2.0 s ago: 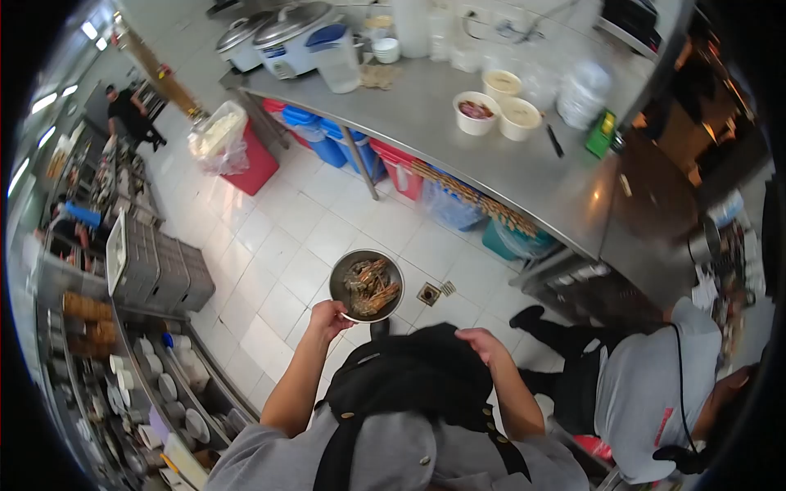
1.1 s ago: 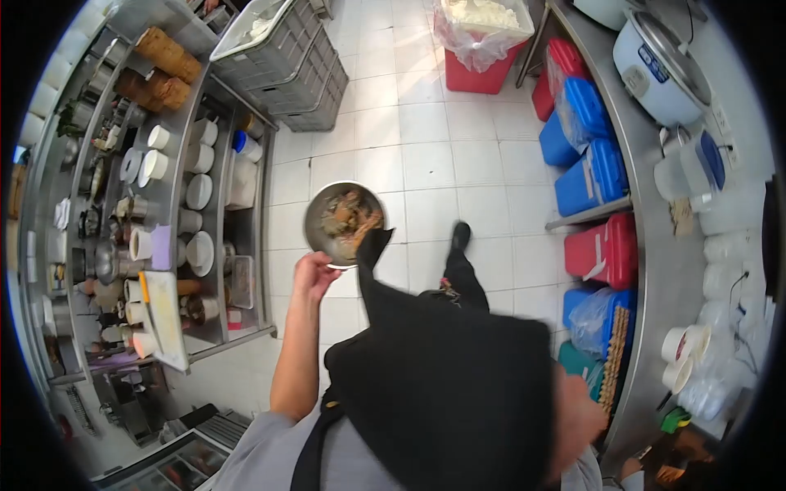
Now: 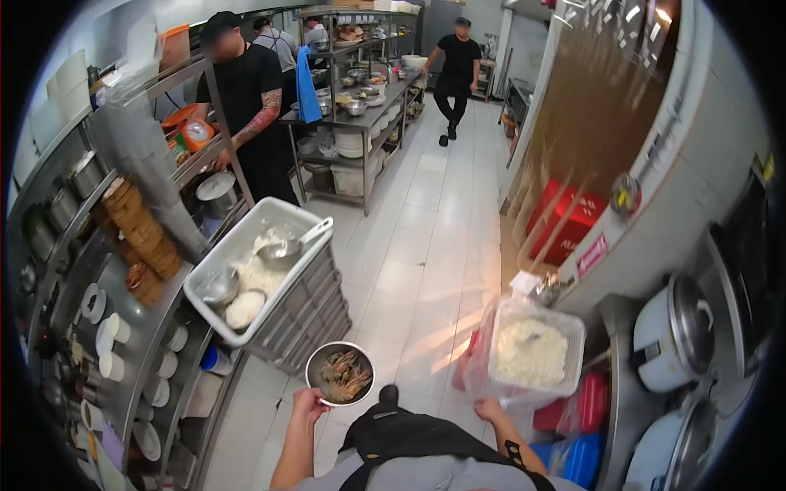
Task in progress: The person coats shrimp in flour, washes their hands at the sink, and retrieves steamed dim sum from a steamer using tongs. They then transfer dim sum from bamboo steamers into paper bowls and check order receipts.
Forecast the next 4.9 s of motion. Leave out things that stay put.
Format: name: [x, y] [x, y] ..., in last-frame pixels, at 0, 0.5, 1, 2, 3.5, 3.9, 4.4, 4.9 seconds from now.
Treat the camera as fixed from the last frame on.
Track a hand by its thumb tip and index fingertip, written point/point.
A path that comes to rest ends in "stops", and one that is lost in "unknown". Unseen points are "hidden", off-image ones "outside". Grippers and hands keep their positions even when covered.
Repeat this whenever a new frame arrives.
stainless steel mixing bowl: [340, 373] [401, 228] [350, 179] [259, 206] [267, 167] [270, 163] [269, 168] [262, 168]
bunch of raw shrimp: [344, 374] [403, 228] [353, 179] [260, 205] [267, 166] [271, 162] [268, 166] [261, 167]
left hand: [322, 393]/[318, 394] [385, 241]/[382, 240] [347, 195]/[347, 197] [272, 210]/[271, 209] [272, 173]/[273, 173] [279, 169]/[278, 168] [282, 171]/[280, 173] [277, 168]/[274, 169]
right hand: [474, 405]/[473, 398] [475, 291]/[470, 287] [381, 153]/[378, 154] [166, 117]/[162, 115] [252, 114]/[250, 116] [261, 127]/[259, 128] [207, 96]/[202, 96] [159, 115]/[157, 117]

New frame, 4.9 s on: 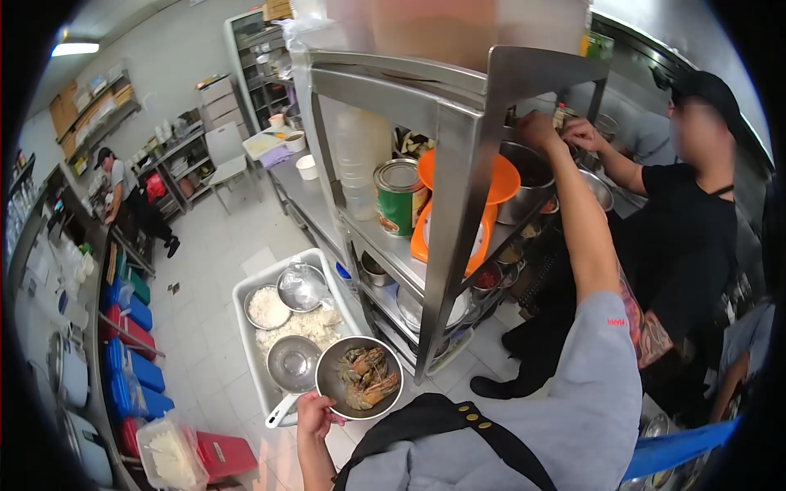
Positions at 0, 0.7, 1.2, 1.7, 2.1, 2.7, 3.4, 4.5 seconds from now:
stainless steel mixing bowl: [359, 378] [350, 390] [352, 388] [405, 379] [411, 425] outside hidden hidden
bunch of raw shrimp: [366, 377] [352, 389] [357, 388] [408, 381] [410, 427] outside hidden hidden
left hand: [331, 401]/[336, 397] [335, 419]/[337, 419] [338, 417]/[341, 415] [372, 393]/[378, 393] [382, 421]/[386, 423] outside unknown
right hand: [523, 126]/[521, 124] [514, 131]/[514, 128] [526, 128]/[525, 127] [538, 143]/[534, 139] [445, 406]/[448, 401] outside unknown

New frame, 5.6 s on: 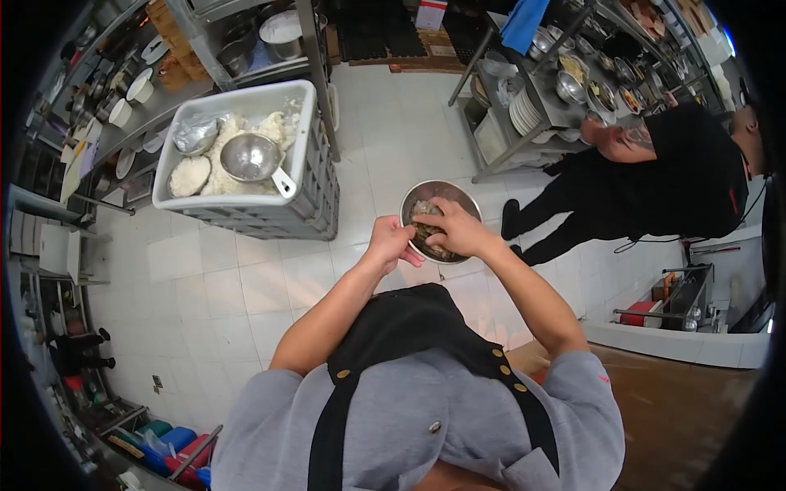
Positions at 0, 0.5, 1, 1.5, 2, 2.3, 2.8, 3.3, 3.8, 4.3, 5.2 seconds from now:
stainless steel mixing bowl: [441, 221] [406, 132] [418, 72] [405, 53] [371, 57] [349, 56] [286, 53] [275, 21] [240, 28] [238, 84] [237, 91]
bunch of raw shrimp: [431, 228] [393, 142] [418, 83] [406, 67] [371, 67] [352, 69] [285, 62] [278, 22] [286, 58] [292, 45] [295, 33]
left hand: [414, 231]/[418, 233] [382, 146]/[386, 148] [397, 82]/[400, 82] [382, 61]/[386, 62] [347, 68]/[352, 67] [324, 70]/[328, 68] [268, 70]/[271, 71] [262, 27]/[258, 28] [253, 43]/[253, 43] [250, 101]/[252, 101] [248, 111]/[249, 109]
right hand: [433, 237]/[422, 215] [407, 163]/[383, 137] [405, 85]/[397, 72] [403, 64]/[393, 62] [364, 66]/[355, 62] [344, 72]/[334, 71] [298, 57]/[287, 58] [293, 6]/[290, 8] [288, 49]/[285, 46] [283, 37]/[275, 35] [292, 38]/[289, 35]

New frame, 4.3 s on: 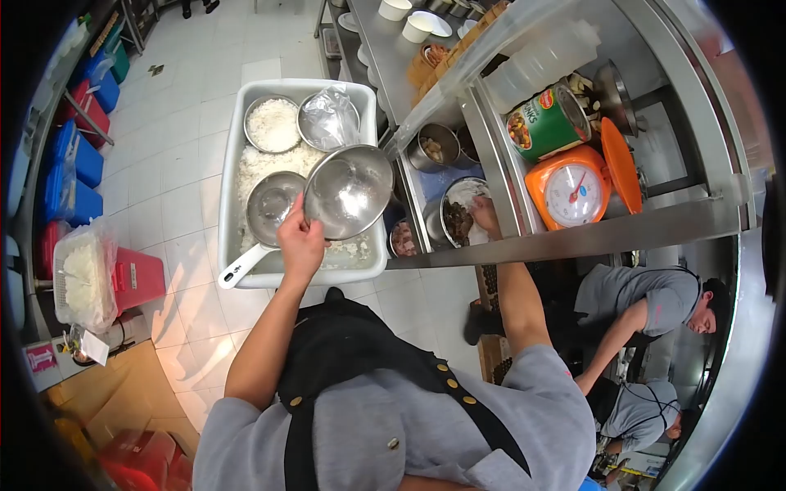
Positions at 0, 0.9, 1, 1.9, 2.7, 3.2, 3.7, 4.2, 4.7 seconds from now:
stainless steel mixing bowl: [349, 191] [336, 195] [334, 197] [358, 212] [378, 222] [418, 205] [399, 207] [393, 208] [388, 209]
bunch of raw shrimp: [458, 221] [475, 222] [473, 219] [471, 217] [468, 216] [472, 215] [396, 209] [390, 210] [384, 211]
left hand: [317, 220]/[319, 223] [302, 221]/[307, 221] [301, 219]/[307, 219] [322, 233]/[330, 224] [343, 236]/[347, 237] [392, 216]/[393, 221] [372, 222]/[378, 223] [364, 223]/[370, 223] [361, 224]/[364, 226]
right hand: [468, 208]/[474, 195] [467, 221]/[474, 213] [467, 211]/[475, 196] [463, 212]/[471, 194] [459, 215]/[468, 197] [525, 211]/[533, 193] [469, 211]/[474, 194] [473, 214]/[478, 199] [473, 214]/[474, 203]

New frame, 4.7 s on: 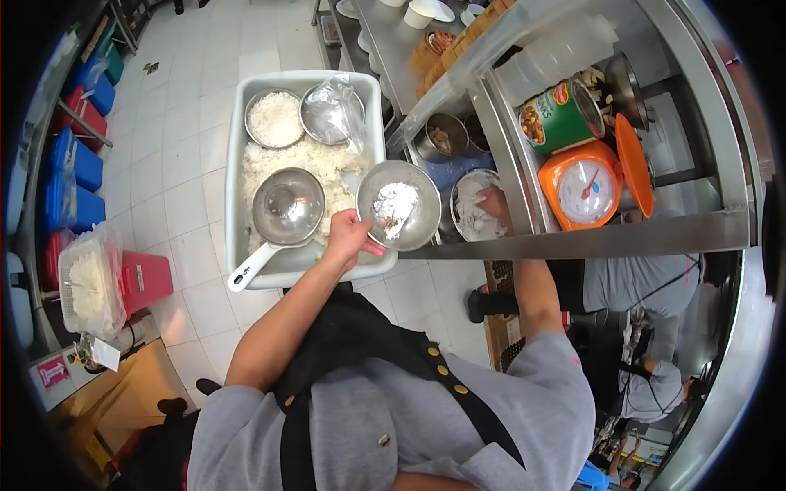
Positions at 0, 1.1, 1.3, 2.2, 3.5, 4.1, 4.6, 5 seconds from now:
stainless steel mixing bowl: [398, 205] [396, 216] [407, 219] [416, 213] [400, 215] [398, 218] [403, 221] [404, 222]
bunch of raw shrimp: [394, 207] [391, 217] [402, 222] [411, 216] [394, 218] [390, 221] [397, 223] [398, 224]
left hand: [371, 221]/[374, 223] [381, 231]/[373, 229] [383, 232]/[382, 239] [392, 226]/[395, 229] [374, 228]/[379, 231] [371, 232]/[376, 232] [376, 234]/[380, 234] [379, 236]/[382, 235]
right hand: [481, 204]/[482, 193] [483, 209]/[478, 191] [483, 214]/[481, 194] [476, 201]/[481, 182] [465, 200]/[464, 183] [464, 203]/[458, 186] [467, 204]/[469, 187] [473, 199]/[480, 180]

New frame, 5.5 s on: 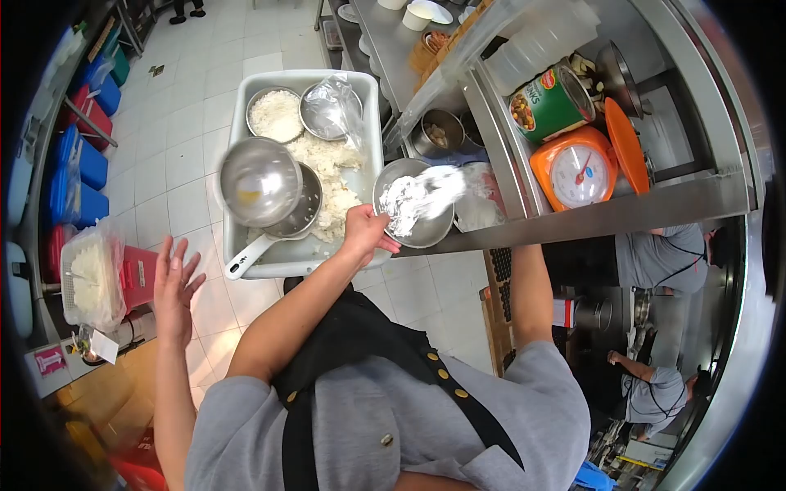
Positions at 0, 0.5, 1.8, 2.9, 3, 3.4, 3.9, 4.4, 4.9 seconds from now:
stainless steel mixing bowl: [413, 203] [403, 207] [392, 207] [396, 215] [395, 216] [401, 215] [400, 214] [406, 214] [410, 207]
bunch of raw shrimp: [407, 203] [403, 208] [391, 208] [395, 218] [395, 217] [400, 218] [399, 216] [405, 215] [409, 209]
left hand: [388, 216]/[391, 219] [378, 220]/[383, 222] [368, 220]/[372, 220] [372, 228]/[375, 230] [371, 225]/[374, 228] [375, 229]/[381, 228] [375, 226]/[379, 227] [381, 226]/[384, 226] [386, 221]/[389, 220]
right hand: [483, 190]/[492, 174] [457, 216]/[464, 208] [465, 201]/[466, 186] [467, 195]/[465, 182] [470, 194]/[472, 179] [469, 196]/[471, 189] [473, 196]/[477, 181] [469, 196]/[476, 177] [501, 186]/[511, 164]

